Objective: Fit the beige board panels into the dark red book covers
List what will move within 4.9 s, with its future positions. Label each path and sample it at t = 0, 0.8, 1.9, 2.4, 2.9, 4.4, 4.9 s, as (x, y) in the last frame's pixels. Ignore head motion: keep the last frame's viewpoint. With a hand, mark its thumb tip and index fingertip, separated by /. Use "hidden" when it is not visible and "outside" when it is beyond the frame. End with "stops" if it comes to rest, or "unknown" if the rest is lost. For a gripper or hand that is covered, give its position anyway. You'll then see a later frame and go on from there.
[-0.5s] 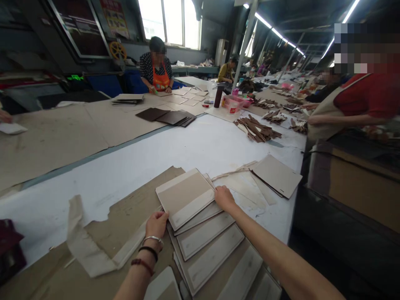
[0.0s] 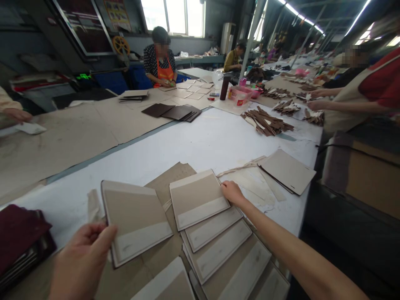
beige and dark red cover panel: (184, 192) (162, 188) (68, 235) (136, 208) (164, 206) hidden hidden
beige and dark red cover panel: (198, 199) (163, 192) hidden hidden hidden hidden hidden
beige and dark red cover panel: (212, 228) (212, 228) (112, 259) (160, 240) (178, 214) hidden hidden
beige and dark red cover panel: (221, 249) (221, 249) (210, 230) (213, 230) (170, 215) (176, 295) outside
beige and dark red cover panel: (239, 273) (239, 273) (239, 273) (239, 273) (239, 273) (162, 259) (176, 265)
beige and dark red cover panel: (271, 286) (271, 286) (271, 286) (271, 286) (271, 286) (271, 286) outside
right hand: (218, 185)/(220, 188) (205, 185)/(207, 188) (203, 197)/(207, 196) (219, 199)/(222, 197) (185, 224)/(193, 232) (187, 224)/(188, 226) (256, 255)/(257, 244)

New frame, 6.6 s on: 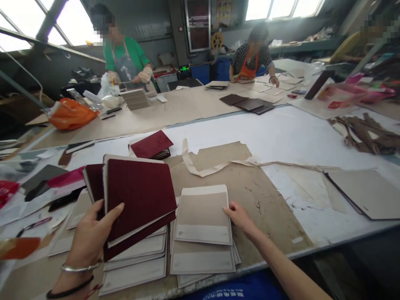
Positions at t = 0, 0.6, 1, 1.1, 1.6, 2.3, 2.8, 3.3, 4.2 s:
beige and dark red cover panel: (139, 197) (158, 233) (163, 229) (173, 227) hidden hidden hidden hidden hidden
beige and dark red cover panel: (202, 214) (168, 193) (160, 197) (166, 199) (168, 184) (175, 160) hidden hidden hidden
beige and dark red cover panel: (202, 257) (202, 257) (202, 257) (202, 257) (201, 239) (178, 177) (176, 173) (173, 182) (168, 196)
beige and dark red cover panel: hidden hidden hidden hidden (202, 200) (202, 200) (199, 210) (197, 221) (176, 174)
left hand: (122, 203)/(117, 197) (133, 197)/(138, 191) (136, 192)/(135, 182) (146, 201)/(150, 195) (160, 180)/(152, 178) (176, 166)/(169, 165) (172, 169)/(166, 163) unknown
right hand: (225, 208)/(230, 212) (195, 177)/(196, 181) (193, 180)/(195, 184) (205, 183)/(204, 186) (223, 216)/(226, 217) (183, 156)/(186, 151) unknown

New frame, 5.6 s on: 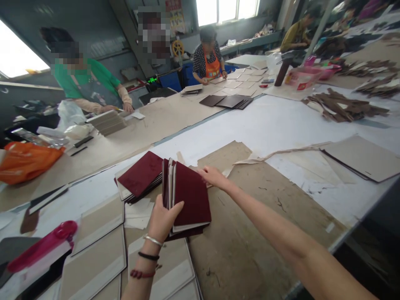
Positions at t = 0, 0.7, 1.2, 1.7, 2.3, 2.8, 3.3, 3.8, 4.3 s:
beige and dark red cover panel: (190, 197) (220, 204) (218, 199) (217, 195) (222, 192) (218, 186) (214, 180) stops
beige and dark red cover panel: (164, 265) (164, 265) (164, 265) (164, 265) (164, 265) (164, 265) (155, 269) (143, 281) (177, 272)
beige and dark red cover panel: hidden hidden hidden hidden hidden outside outside outside (165, 280)
left hand: (182, 201)/(171, 197) (206, 213)/(198, 204) (205, 216)/(187, 197) (181, 198)/(190, 196) (201, 200)/(192, 194) (169, 221)/(168, 219) (133, 287)/(138, 287) (130, 290)/(136, 283) (129, 298)/outside
right hand: (195, 172)/(199, 178) (239, 196)/(233, 181) (234, 171)/(235, 173) (235, 170)/(233, 171) (233, 182)/(233, 176) unknown

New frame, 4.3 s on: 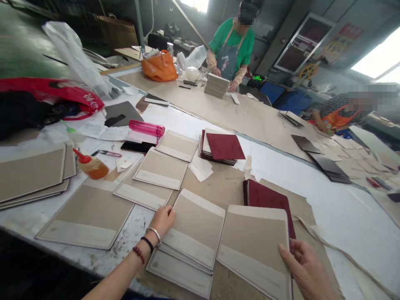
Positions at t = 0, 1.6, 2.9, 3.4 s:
beige and dark red cover panel: (255, 248) (259, 212) (274, 219) (275, 220)
beige and dark red cover panel: (194, 227) (243, 249) (249, 250) (251, 253)
beige and dark red cover panel: (186, 260) (193, 229) (148, 231) (180, 246)
left hand: (174, 211)/(174, 216) (172, 225)/(168, 222) (151, 240)/(146, 243) (164, 244)/(152, 235)
right hand: (276, 242)/(280, 241) (261, 240)/(254, 235) (272, 248)/(264, 240) (273, 248)/(264, 240)

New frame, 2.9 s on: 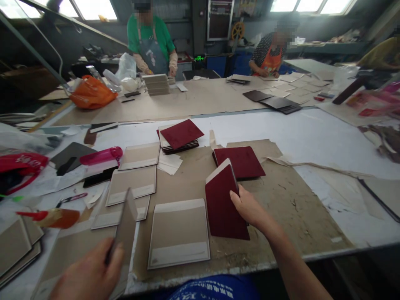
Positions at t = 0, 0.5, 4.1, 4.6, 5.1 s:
beige and dark red cover panel: (124, 238) (179, 235) hidden hidden hidden
beige and dark red cover panel: (132, 184) (132, 184) (129, 187) (122, 188) (108, 190)
left hand: (121, 241)/(121, 247) (157, 241)/(147, 241) (112, 204)/(110, 206) (108, 200)/(109, 199) (89, 209)/(96, 211)
right hand: (232, 192)/(230, 190) (233, 192)/(230, 190) (152, 183)/(156, 185) unknown

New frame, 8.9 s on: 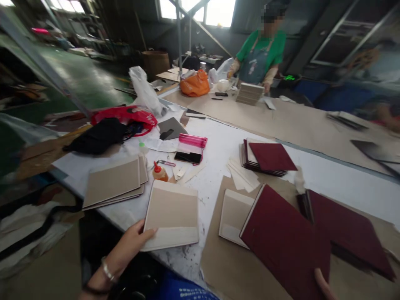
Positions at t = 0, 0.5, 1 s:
beige and dark red cover panel: (172, 215) (240, 210) (247, 223)
left hand: (162, 225)/(162, 219) (261, 231)/(256, 226) (249, 227)/(238, 220)

